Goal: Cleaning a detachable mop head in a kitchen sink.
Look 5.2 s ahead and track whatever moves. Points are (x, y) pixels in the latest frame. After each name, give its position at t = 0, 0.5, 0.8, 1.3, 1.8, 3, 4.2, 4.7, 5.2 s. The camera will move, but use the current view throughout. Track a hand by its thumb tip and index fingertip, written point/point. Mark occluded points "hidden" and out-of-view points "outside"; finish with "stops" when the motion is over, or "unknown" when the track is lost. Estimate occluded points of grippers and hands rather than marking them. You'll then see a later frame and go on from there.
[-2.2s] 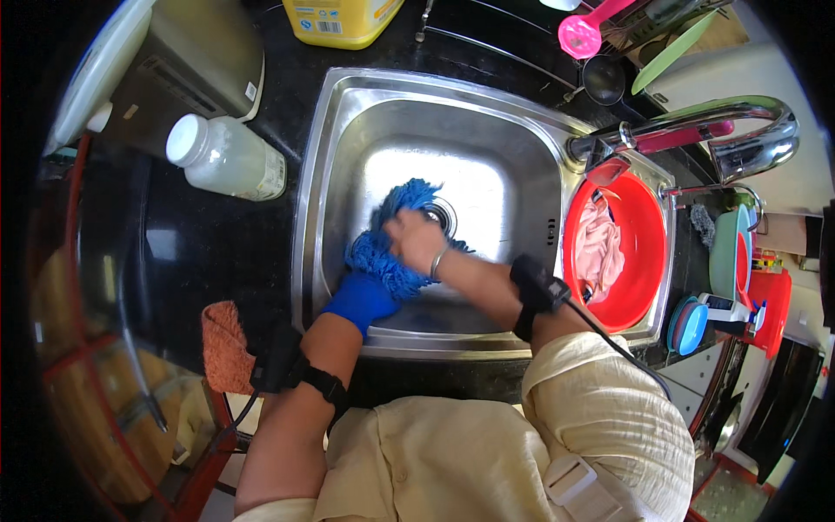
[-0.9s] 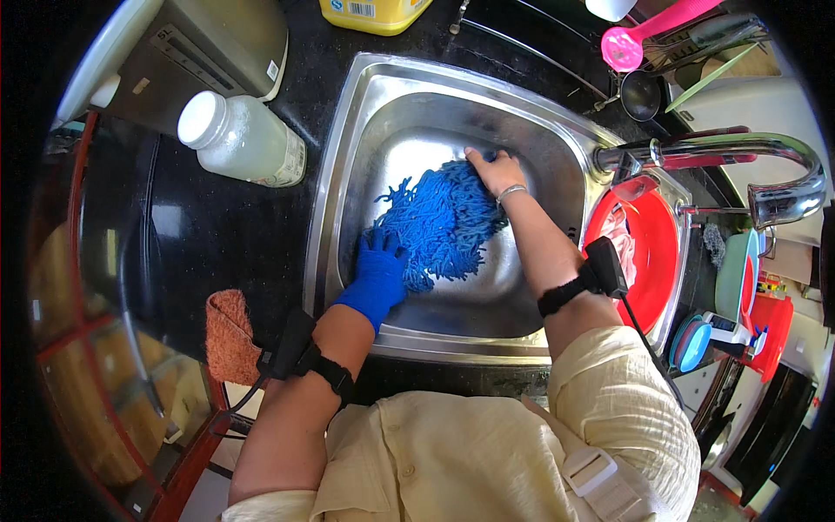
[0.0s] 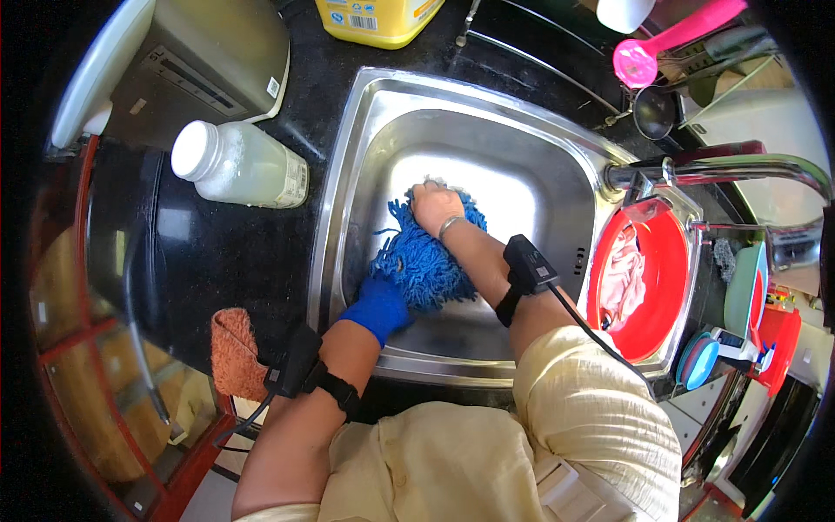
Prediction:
blue string mop head: (428, 251) (415, 253) (431, 249) (422, 255) (475, 247) (507, 232) (483, 258) (460, 250) (488, 277)
left hand: (414, 310)/(410, 277) (399, 308)/(398, 287) (409, 309)/(412, 276) (409, 313)/(409, 274) (468, 249)/(461, 197) (495, 214)/(500, 187) (469, 184)/(486, 192) (467, 204)/(475, 207) (520, 262)/(521, 262)
right hand: (414, 214)/(418, 213) (387, 246)/(387, 244) (443, 181)/(451, 175) (442, 251)/(431, 227) (458, 240)/(464, 178) (603, 204)/(613, 197) (507, 204)/(489, 210) (478, 214)/(478, 215) (542, 202)/(538, 208)

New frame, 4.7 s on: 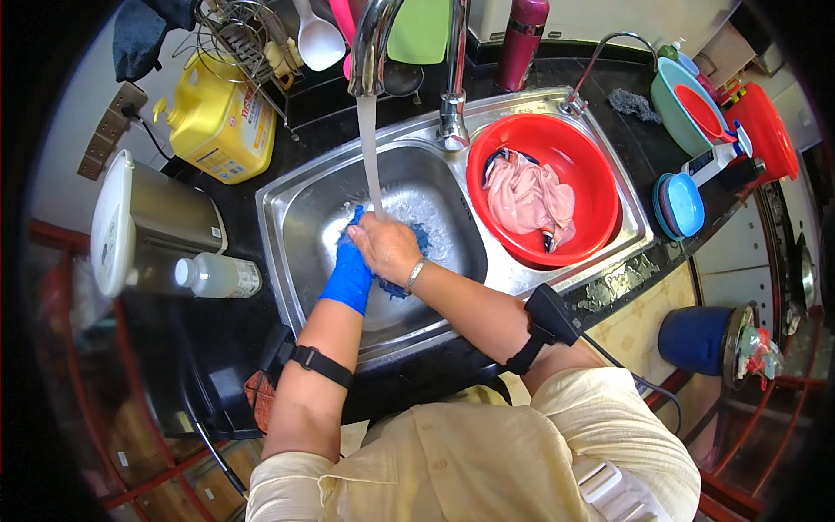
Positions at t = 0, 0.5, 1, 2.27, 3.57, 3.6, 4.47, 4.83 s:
blue string mop head: (389, 253) (415, 259) (373, 256) (405, 246) (406, 239) (409, 239) (388, 252) (361, 238)
left hand: (382, 221)/(392, 220) (418, 233)/(432, 234) (356, 243)/(380, 230) (391, 234)/(399, 223) (397, 195)/(401, 195) (397, 195)/(402, 193) (384, 227)/(388, 206) (314, 229)/(328, 199)
right hand: (366, 221)/(377, 222) (415, 184)/(421, 190) (393, 240)/(385, 225) (442, 145)/(460, 135) (400, 188)/(409, 192) (404, 185)/(412, 190) (407, 174)/(403, 187) (415, 183)/(387, 197)

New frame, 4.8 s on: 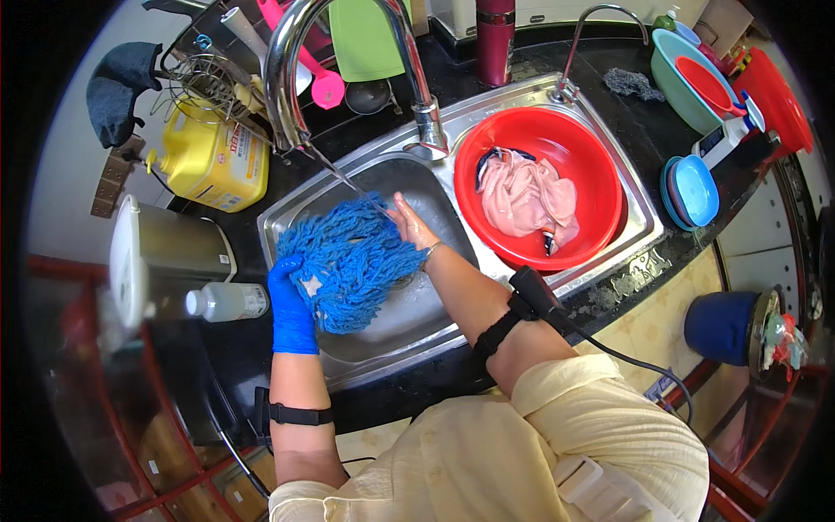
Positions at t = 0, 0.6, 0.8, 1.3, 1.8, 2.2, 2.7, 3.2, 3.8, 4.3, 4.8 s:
blue string mop head: (347, 261) (369, 259) (371, 243) (382, 251) (381, 256) (383, 246) (393, 230) (380, 223) (381, 238) (386, 251) (377, 246)
left hand: (296, 261)/(308, 230) (392, 255)/(379, 240) (379, 244)/(389, 231) (341, 236)/(363, 225) (370, 233)/(374, 221) (382, 270)/(377, 238) (370, 262)/(389, 267) (371, 223)/(387, 210) (369, 231)/(384, 218) (341, 229)/(362, 217) (349, 243)/(367, 231)
right hand: (396, 198)/(373, 214) (369, 269)/(365, 247) (349, 278)/(373, 240) (383, 219)/(380, 210) (377, 228)/(383, 220) (391, 199)/(385, 216) (394, 206)/(386, 193) (356, 272)/(356, 251) (368, 236)/(377, 221) (401, 213)/(392, 210) (359, 284)/(362, 252)

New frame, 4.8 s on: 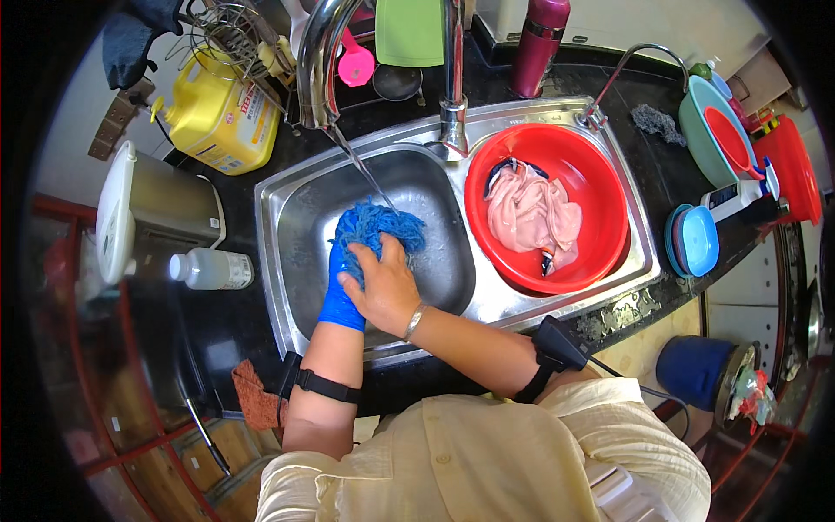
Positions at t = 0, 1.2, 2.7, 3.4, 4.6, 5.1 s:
left hand: (348, 226)/(370, 217) (341, 227)/(385, 216) (357, 211)/(375, 196) (379, 195)/(391, 191) (330, 192)/(354, 188) (325, 237)/(334, 227)
right hand: (354, 273)/(363, 240) (355, 223)/(365, 215) (351, 237)/(363, 224) (384, 198)/(398, 196) (381, 197)/(408, 175) (383, 224)/(377, 193)

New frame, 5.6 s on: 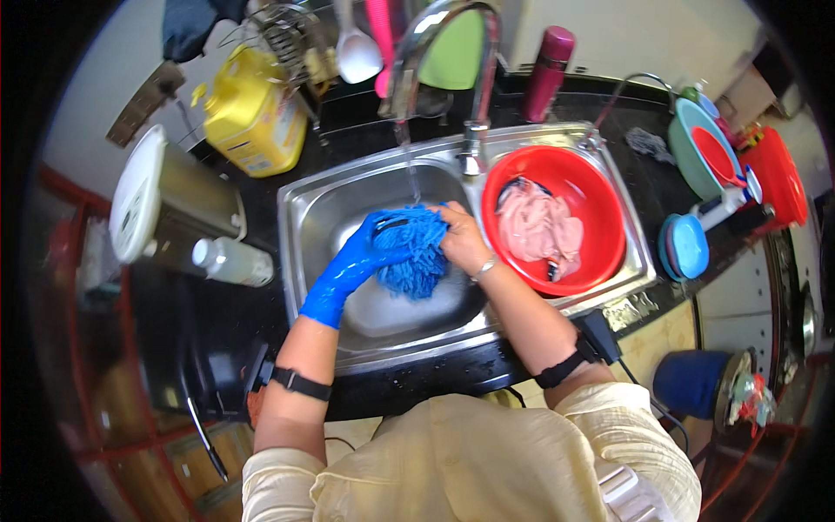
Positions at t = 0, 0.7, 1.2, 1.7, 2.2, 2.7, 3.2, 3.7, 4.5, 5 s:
blue string mop head: (411, 248) (397, 205) (401, 227) (404, 189) (415, 228) (400, 193) (371, 203) (400, 230) (407, 227) (412, 235)
left hand: (406, 255)/(399, 223) (402, 172)/(388, 161) (382, 175)/(391, 169) (404, 157)/(411, 150) (410, 184)/(375, 158) (393, 161)/(377, 141) (330, 161)/(329, 158) (354, 219)/(334, 206) (396, 197)/(381, 171) (402, 188)/(398, 177)
right hand: (419, 234)/(410, 217) (448, 200)/(454, 171) (424, 227)/(428, 189) (393, 224)/(425, 150) (397, 207)/(388, 203) (428, 222)/(441, 211) (386, 229)/(395, 181) (393, 220)/(391, 181) (426, 207)/(400, 214) (413, 249)/(405, 242)

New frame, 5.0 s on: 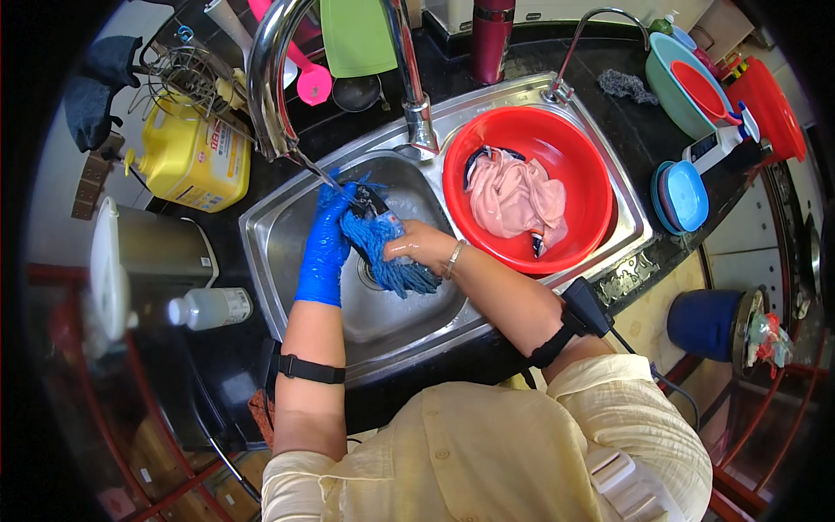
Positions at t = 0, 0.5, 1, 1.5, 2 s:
blue string mop head: (378, 239) (387, 245) (365, 264) (370, 281) (367, 283)
left hand: (357, 191)/(352, 178) (371, 207)/(356, 196) (343, 236)/(326, 205) (349, 223)/(327, 197) (343, 243)/(346, 210)
right hand: (381, 254)/(373, 246) (390, 264)/(394, 220) (369, 202)/(357, 204) (356, 278)/(346, 273) (360, 287)/(344, 276)

